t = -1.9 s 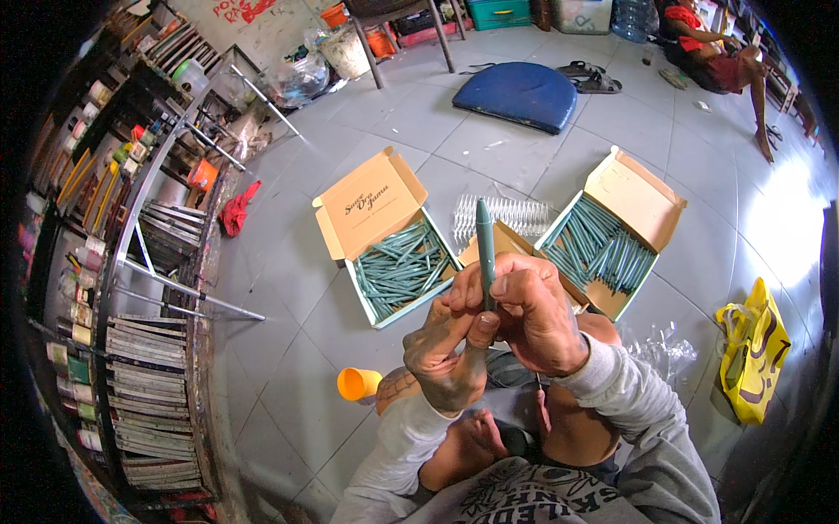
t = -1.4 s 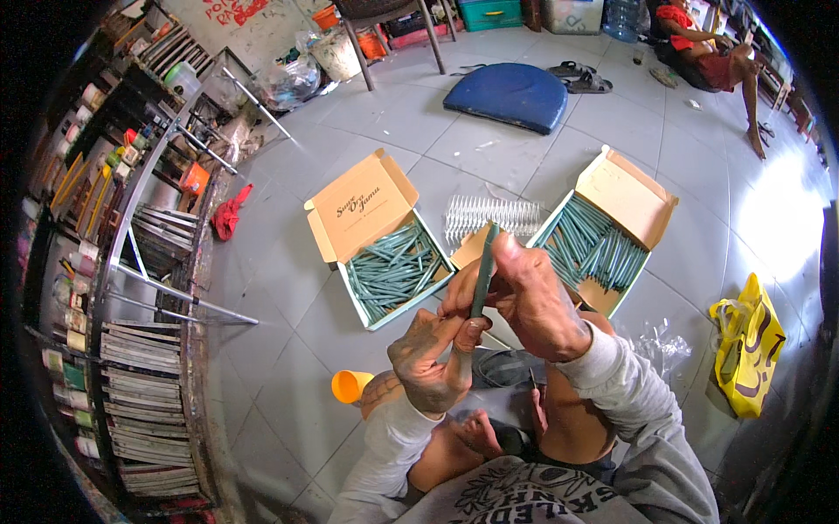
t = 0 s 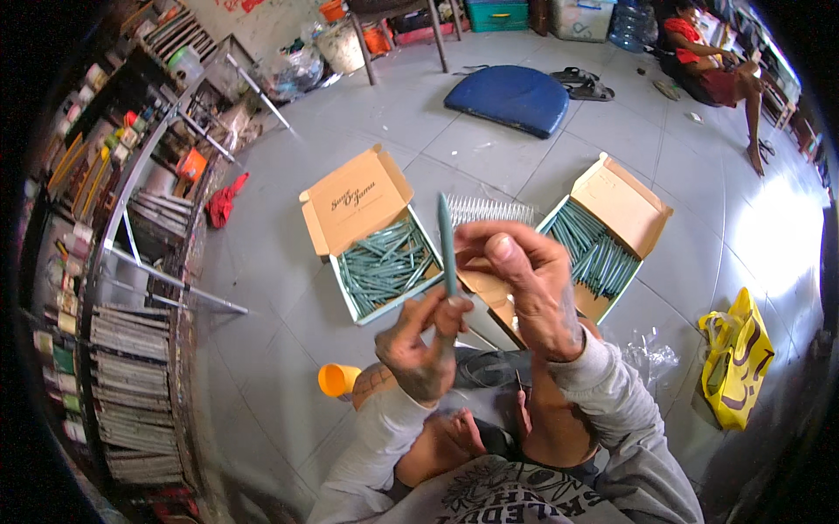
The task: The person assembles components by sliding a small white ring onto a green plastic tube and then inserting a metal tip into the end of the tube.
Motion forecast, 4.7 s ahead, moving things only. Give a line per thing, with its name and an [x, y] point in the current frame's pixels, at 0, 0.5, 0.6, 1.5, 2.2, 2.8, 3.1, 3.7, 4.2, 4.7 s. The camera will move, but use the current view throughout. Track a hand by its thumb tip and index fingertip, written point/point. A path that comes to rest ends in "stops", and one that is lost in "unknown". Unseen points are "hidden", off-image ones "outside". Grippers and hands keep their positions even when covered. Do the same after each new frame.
green plastic pen tube: [447, 246] [458, 247] [465, 249] hidden [512, 354] [429, 329] [447, 336] [453, 333] stops
left hand: [459, 307]/[451, 289] [454, 315]/[441, 288] [458, 318]/[445, 291] [501, 373]/[493, 369] [519, 367]/[504, 371] [429, 332]/[423, 337] [442, 337]/[435, 340] [447, 339]/[441, 338] stops
right hand: [487, 247]/[472, 245] [468, 318]/[467, 296] [473, 316]/[469, 299] [555, 371]/[558, 367] [527, 373]/[529, 376] [489, 362]/[495, 361] [420, 298]/[415, 286] [410, 321]/[404, 316] [389, 361]/[382, 353] [397, 379]/[398, 375]

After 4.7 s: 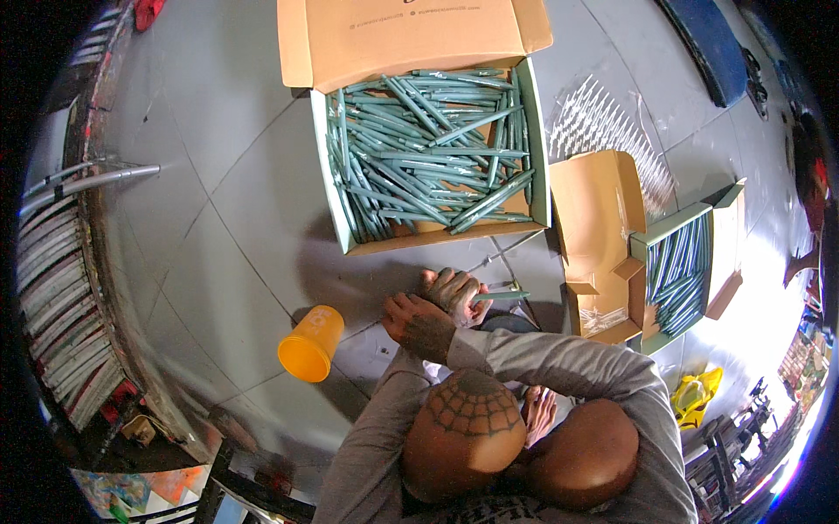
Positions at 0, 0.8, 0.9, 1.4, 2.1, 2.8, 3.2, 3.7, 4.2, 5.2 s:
green plastic pen tube: [499, 296] [498, 291] [493, 293] [482, 270] [494, 376] [571, 418] [616, 437] [618, 445] [496, 400] [540, 422]
left hand: [487, 298]/[476, 293] [480, 287]/[467, 291] [480, 287]/[466, 291] [475, 266]/[463, 274] [500, 381]/[496, 373] [540, 421]/[543, 397] [529, 425]/[508, 434] [579, 435]/[563, 420] [478, 403]/[474, 389] [592, 337]/[578, 310]
right hand: [392, 325]/[394, 318] [387, 319]/[382, 311] [392, 320]/[385, 309] [492, 345]/[489, 336] [528, 391]/[525, 387] [548, 415]/[546, 388] [618, 409]/[603, 403] [615, 420]/[603, 413] [631, 332]/[634, 323] [617, 304]/[614, 300]

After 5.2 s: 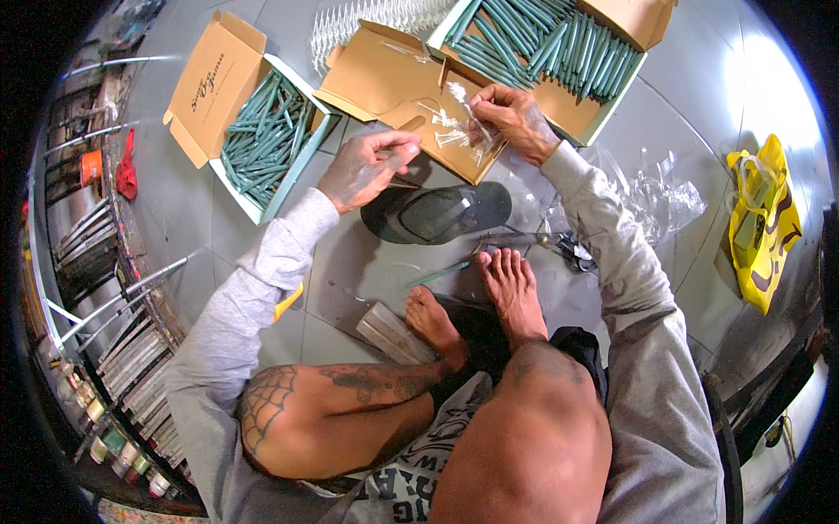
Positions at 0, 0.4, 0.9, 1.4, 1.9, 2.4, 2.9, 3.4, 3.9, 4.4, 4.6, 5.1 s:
black-handled scissors: [549, 242] [549, 242] [549, 242] [549, 242] [549, 244] [555, 254] [576, 265] [540, 281] [541, 280] [557, 256] [560, 243] [566, 252]
bunch of thin white plastic sticks: [468, 123] [450, 123] [454, 123] [474, 127] stops
thin white plastic stick: hidden hidden hidden [430, 139] [462, 198] [458, 199] [484, 195] [490, 231] [493, 232] [491, 234] [492, 258] [490, 328]
left hand: [415, 150]/[416, 144] [435, 116]/[420, 107] [460, 145]/[450, 151] [445, 142]/[440, 148] [464, 196]/[464, 197] [463, 199]/[464, 197] [472, 206]/[474, 204] [490, 231]/[490, 231] [497, 235]/[491, 242] [496, 235]/[492, 237] [505, 255]/[497, 250] [479, 336]/[475, 324]
right hand: [472, 110]/[473, 111] [465, 124]/[464, 127] [474, 128]/[469, 131] [514, 156]/[516, 144] [580, 256]/[576, 233] [583, 274]/[578, 252] [569, 332]/[580, 274] [555, 341]/[549, 286] [559, 335]/[549, 285] [566, 303]/[575, 267] [555, 278]/[563, 267] [508, 333]/[509, 333]

